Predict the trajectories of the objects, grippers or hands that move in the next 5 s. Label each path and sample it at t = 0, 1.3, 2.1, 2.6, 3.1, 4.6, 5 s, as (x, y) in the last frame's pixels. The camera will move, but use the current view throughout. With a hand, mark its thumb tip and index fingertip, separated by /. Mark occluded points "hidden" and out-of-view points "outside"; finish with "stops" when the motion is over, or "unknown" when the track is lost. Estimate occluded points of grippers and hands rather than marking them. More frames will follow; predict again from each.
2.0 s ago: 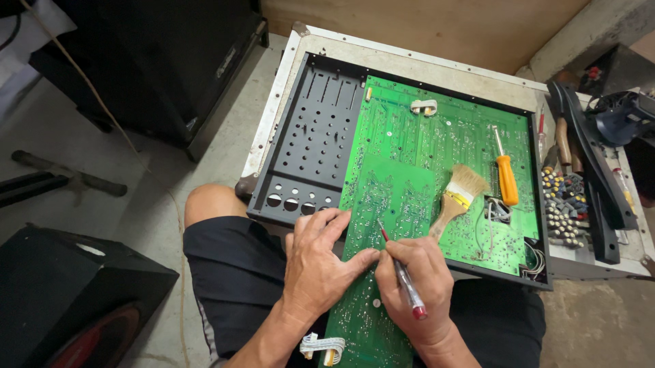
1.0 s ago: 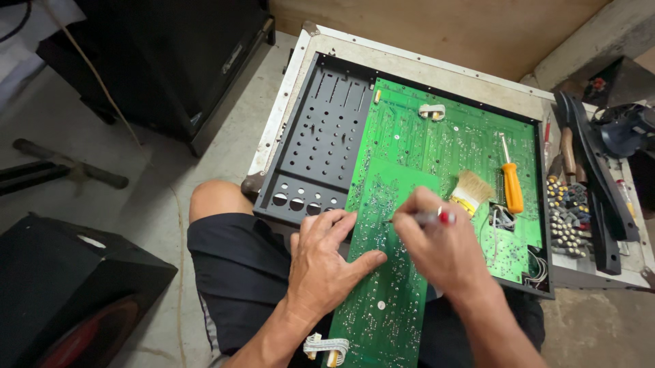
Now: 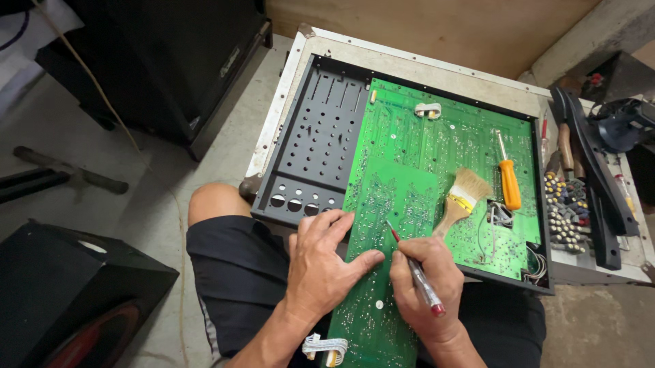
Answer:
clear and red tester screwdriver: (417, 270) (413, 272) (425, 260) (413, 261) (410, 281) (411, 277) (411, 276)

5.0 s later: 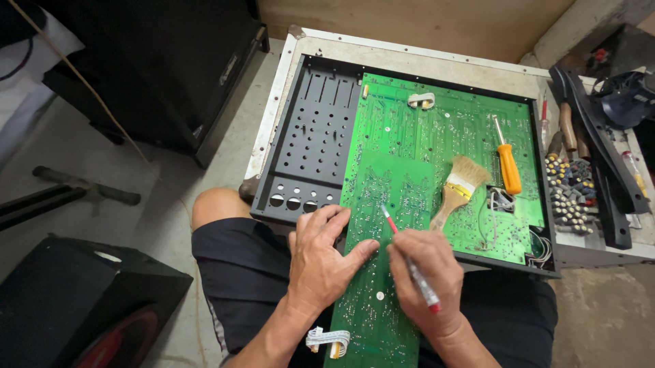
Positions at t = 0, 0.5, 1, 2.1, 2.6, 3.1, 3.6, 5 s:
clear and red tester screwdriver: (412, 266) (411, 269) (418, 259) (431, 241) (434, 241) (426, 251) (407, 262) (430, 256)
right hand: (389, 249)/(397, 240) (390, 253)/(395, 247) (395, 244)/(406, 235) (412, 234)/(409, 227) (415, 234)/(413, 228) (402, 238)/(403, 232) (389, 242)/(395, 233) (409, 235)/(417, 228)

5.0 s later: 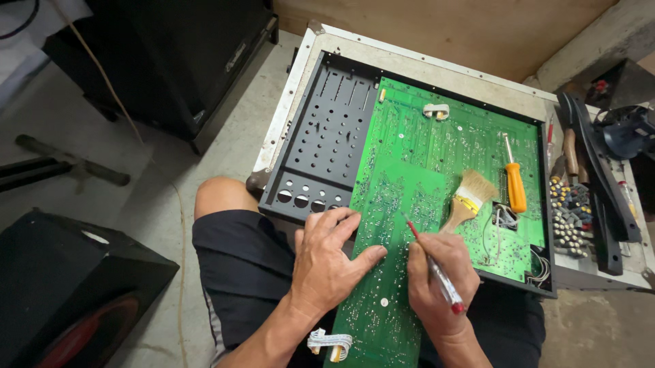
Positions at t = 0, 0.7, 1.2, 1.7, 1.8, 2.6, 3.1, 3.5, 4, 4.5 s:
clear and red tester screwdriver: (433, 267) (428, 280) (421, 284) (416, 287) (408, 293) (416, 285) (427, 275) (443, 261) (430, 272) (430, 276)
right hand: (412, 243)/(423, 238) (409, 264)/(419, 254) (401, 266)/(409, 261) (397, 268)/(403, 261) (391, 271)/(397, 262) (396, 265)/(407, 261) (403, 257)/(413, 253) (417, 245)/(421, 247) (403, 257)/(416, 248) (410, 261)/(418, 258)

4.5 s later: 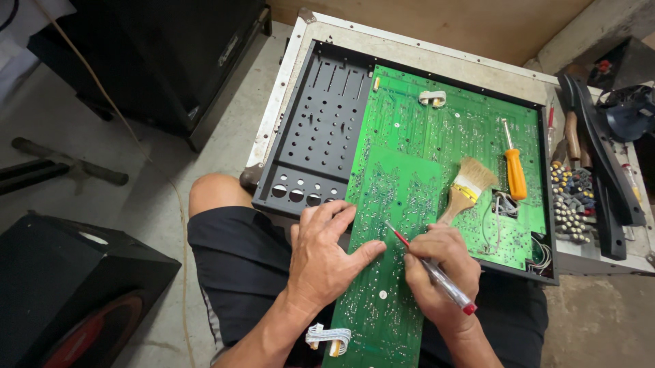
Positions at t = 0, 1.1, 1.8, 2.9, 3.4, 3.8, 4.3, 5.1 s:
clear and red tester screwdriver: (430, 267) (439, 263) (431, 268) (441, 215) (429, 228) (412, 274) (433, 263) (423, 275)
right hand: (409, 252)/(417, 249) (416, 245)/(423, 237) (402, 245)/(408, 237) (410, 213)/(411, 220) (402, 222)/(407, 226) (390, 246)/(395, 242) (405, 243)/(409, 240) (398, 246)/(402, 242)

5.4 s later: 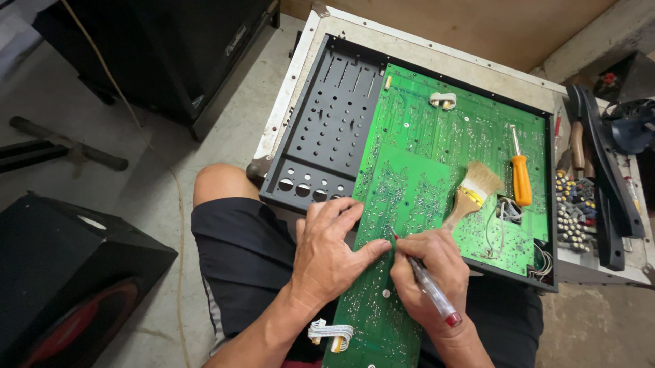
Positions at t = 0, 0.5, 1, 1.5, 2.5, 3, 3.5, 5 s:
clear and red tester screwdriver: (422, 275) (423, 272) (433, 266) (437, 269) (437, 251) (444, 237) (429, 267) (407, 249)
left hand: (387, 248)/(365, 209) (387, 248)/(365, 209) (385, 248)/(363, 209) (381, 249)/(357, 209) (383, 250)/(358, 210) (384, 250)/(362, 209) (384, 247)/(358, 209) outside/(471, 298)
right hand: (399, 249)/(404, 245) (400, 246)/(408, 237) (415, 250)/(425, 237) (413, 249)/(423, 243) (412, 234)/(420, 233) (416, 226)/(421, 226) (405, 247)/(414, 241) (389, 233)/(398, 226)

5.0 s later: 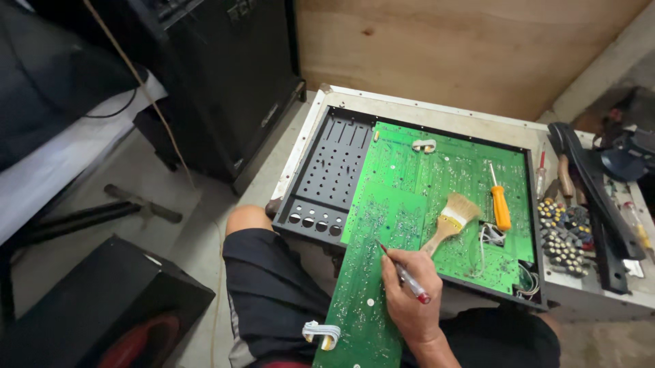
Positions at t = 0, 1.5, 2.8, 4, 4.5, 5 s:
clear and red tester screwdriver: (403, 274) (400, 273) (409, 278) (414, 298) (412, 295) (424, 291)
long narrow green circuit board: (375, 283) (375, 283) (384, 288) (397, 276) stops
left hand: outside/(440, 303) outside/(472, 333) (386, 322)/(358, 280) (347, 273)/(380, 289) (352, 275)/(383, 286) (352, 277)/(379, 287)
right hand: (386, 259)/(393, 252) (385, 262)/(392, 252) (397, 275)/(406, 260) (402, 292)/(412, 283) (400, 290)/(409, 278) (412, 285)/(423, 276)

